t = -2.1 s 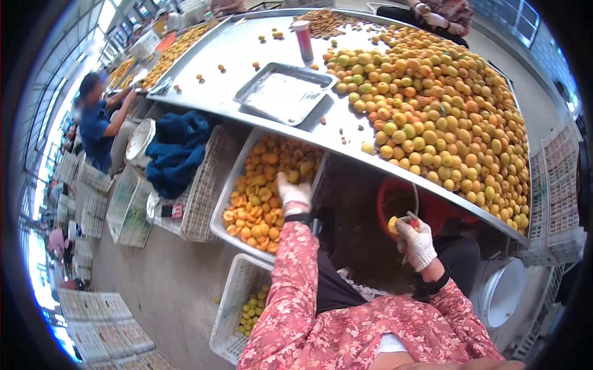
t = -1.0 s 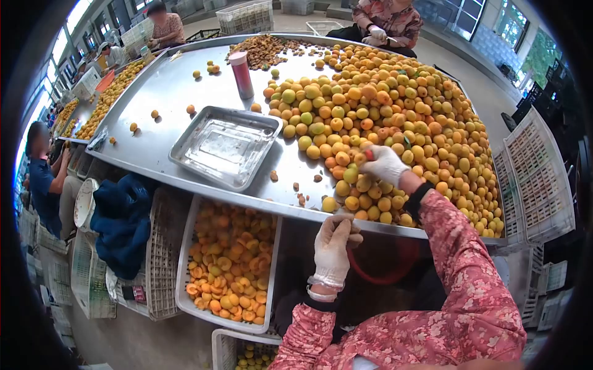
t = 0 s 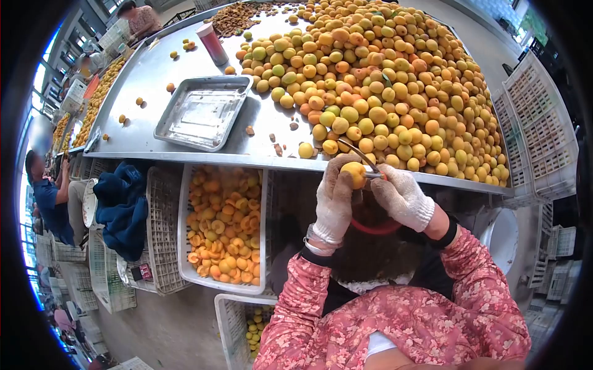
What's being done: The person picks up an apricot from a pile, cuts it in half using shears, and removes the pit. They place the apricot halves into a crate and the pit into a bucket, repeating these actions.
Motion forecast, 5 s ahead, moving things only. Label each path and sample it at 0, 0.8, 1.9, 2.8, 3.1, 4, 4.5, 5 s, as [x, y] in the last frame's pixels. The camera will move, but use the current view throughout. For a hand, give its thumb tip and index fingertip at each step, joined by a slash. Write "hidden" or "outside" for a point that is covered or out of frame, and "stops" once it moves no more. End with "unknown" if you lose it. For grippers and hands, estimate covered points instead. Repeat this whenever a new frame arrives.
curved knife with red pitting scoop: [374, 171] [368, 181] [361, 201] [366, 198] [360, 201] [364, 202] [368, 206] [364, 197]
yellow apricot: [352, 175] [351, 189] [345, 185] [352, 183] [348, 186] [347, 185] [355, 191] [349, 185]
left hand: [343, 170]/[356, 163] [353, 188]/[354, 175] [332, 185]/[350, 171] [341, 181]/[351, 164] [340, 184]/[354, 169] [331, 184]/[352, 171] [335, 183]/[361, 177] [348, 183]/[355, 168]
right hand: [374, 183]/[373, 190] [366, 186]/[370, 211] [357, 216]/[356, 212] [360, 208]/[359, 205] [356, 211]/[354, 208] [356, 212]/[353, 201] [361, 214]/[356, 206] [358, 206]/[362, 195]

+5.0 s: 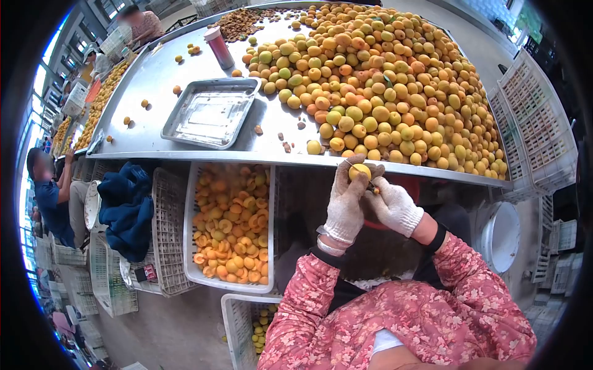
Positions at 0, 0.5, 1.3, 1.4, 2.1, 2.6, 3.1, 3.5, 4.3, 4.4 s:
curved knife with red pitting scoop: [372, 188] [376, 192] [381, 197] [382, 198] [390, 196] [387, 194] [384, 193] [381, 192] [395, 176] [405, 171]
yellow apricot: [359, 174] [360, 181] [369, 182] [371, 183] [375, 183] [371, 186] stops
left hand: [359, 171]/[364, 158] [366, 179]/[365, 167] [349, 172]/[380, 172] [351, 174]/[384, 174] [382, 189]/[380, 170] [379, 194]/[378, 176] [375, 198]/[378, 177] [371, 203]/[376, 177] [368, 200]/[368, 176] [362, 198]/[363, 173]
right hand: [367, 196]/[370, 186] [369, 199]/[364, 202] [370, 205]/[377, 196] [371, 205]/[378, 196] [379, 201]/[385, 177] [377, 205]/[381, 178] [377, 207]/[382, 180] [380, 206]/[374, 177] [379, 187]/[377, 179] [390, 177]/[382, 174]

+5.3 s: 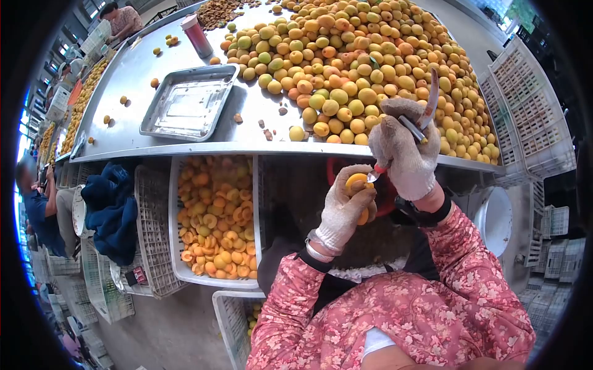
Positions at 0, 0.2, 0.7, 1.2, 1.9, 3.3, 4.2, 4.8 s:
curved knife with red pitting scoop: [417, 132] [416, 137] [393, 130] [396, 146] [437, 138] [420, 152] [443, 149] [497, 138]
yellow apricot: [359, 187] [359, 188] [363, 196] [372, 199] [374, 195] [382, 202] [230, 186] hidden
left hand: [372, 191]/[368, 171] [373, 192]/[370, 175] [378, 203]/[376, 187] [384, 211]/[379, 192] [389, 202]/[386, 188] [383, 187]/[395, 201] [235, 181]/[234, 174] [303, 103]/[310, 86]
right hand: [388, 121]/[386, 105] [386, 128]/[386, 111] [369, 126]/[363, 116] [385, 129]/[380, 131] [424, 124]/[419, 123] [406, 152]/[403, 149] [435, 137]/[428, 141] [490, 136]/[483, 133]

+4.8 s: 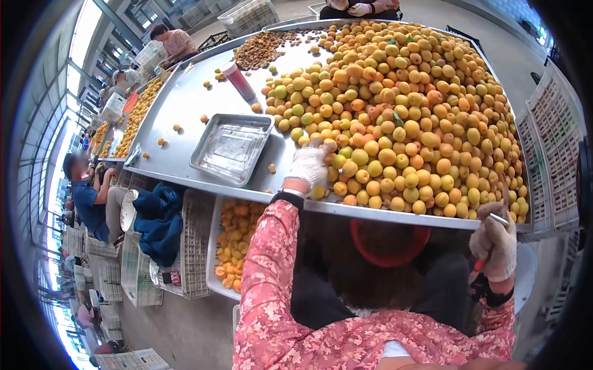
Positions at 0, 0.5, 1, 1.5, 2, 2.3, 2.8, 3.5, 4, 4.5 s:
curved knife with red pitting scoop: [498, 220] [482, 207] [467, 227] [473, 248] [457, 299] [427, 336] [421, 337] [420, 333] [412, 331] [414, 329]
orange apricot: hidden [324, 158] [379, 162] [379, 163] [409, 291] [407, 331] [410, 346] [398, 330] [403, 336] [410, 335]
left hand: [324, 165]/[331, 148] [321, 167]/[325, 151] [373, 173]/[377, 150] [384, 167]/[378, 150] [391, 287]/[420, 282] [395, 329]/[415, 319] [402, 351]/[414, 333] [382, 325]/[407, 319] [386, 334]/[415, 326] [398, 340]/[419, 321]
right hand: [489, 219]/[485, 213] [472, 210]/[469, 204] [456, 232]/[455, 225] [468, 248]/[464, 241] [453, 306]/[444, 305] [421, 345]/[424, 335] [413, 345]/[422, 337] [414, 340]/[409, 338] [401, 342]/[406, 327] [402, 340]/[410, 323]

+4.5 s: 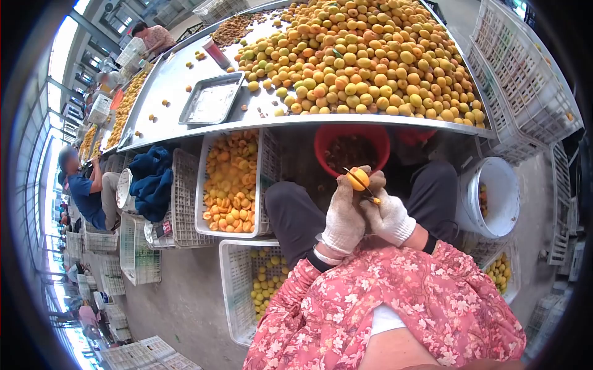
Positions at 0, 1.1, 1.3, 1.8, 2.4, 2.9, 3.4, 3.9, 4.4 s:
curved knife with red pitting scoop: [371, 194] [369, 189] [374, 195] [377, 186] [363, 183] [384, 157] [406, 156] [406, 145] [381, 149]
orange apricot: [358, 179] [354, 178] [357, 184] [362, 184] [365, 187] [237, 174] hidden hidden hidden
yellow-orange apricot: hidden hidden hidden hidden hidden hidden hidden [335, 71] [355, 144]
left hand: [343, 178]/[364, 168] [349, 176]/[361, 166] [361, 190]/[361, 169] [357, 192]/[360, 176] [347, 176]/[367, 173] [233, 171]/[245, 166] [337, 87]/[341, 78] [338, 80]/[337, 72] [342, 140]/[359, 136]
right hand: [362, 206]/[365, 189] [362, 198]/[371, 187] [366, 199]/[373, 176] [371, 192]/[367, 169] [365, 199]/[369, 165] [374, 165]/[374, 168] [408, 156]/[403, 171] [413, 145]/[403, 160] [381, 157]/[378, 160]

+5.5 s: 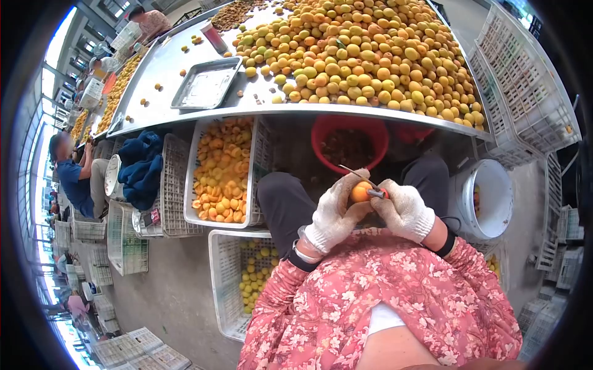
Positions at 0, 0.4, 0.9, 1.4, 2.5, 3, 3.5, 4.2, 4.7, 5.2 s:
curved knife with red pitting scoop: [376, 191] [377, 185] [380, 190] [372, 188] [370, 183] [370, 178] [364, 178] [363, 174] [367, 185] [368, 186]
yellow-orange apricot: [361, 191] [363, 192] [359, 177] [363, 174] [355, 167] [355, 169] [350, 175] [358, 181] [367, 191] [367, 194]
left hand: [370, 205]/[363, 174] [372, 204]/[367, 179] [367, 186]/[362, 162] [356, 172]/[372, 159] [339, 158]/[363, 160] [336, 162]/[359, 162] [349, 173]/[358, 165] [366, 181]/[362, 168] [372, 198]/[370, 177] [371, 200]/[372, 181]
right hand: [372, 202]/[378, 199] [376, 191]/[373, 201] [378, 203]/[381, 205] [365, 201]/[368, 193] [364, 193]/[365, 184] [365, 189]/[364, 186] [365, 191]/[364, 183] [370, 192]/[369, 189] [371, 200]/[365, 173] [371, 202]/[365, 177]

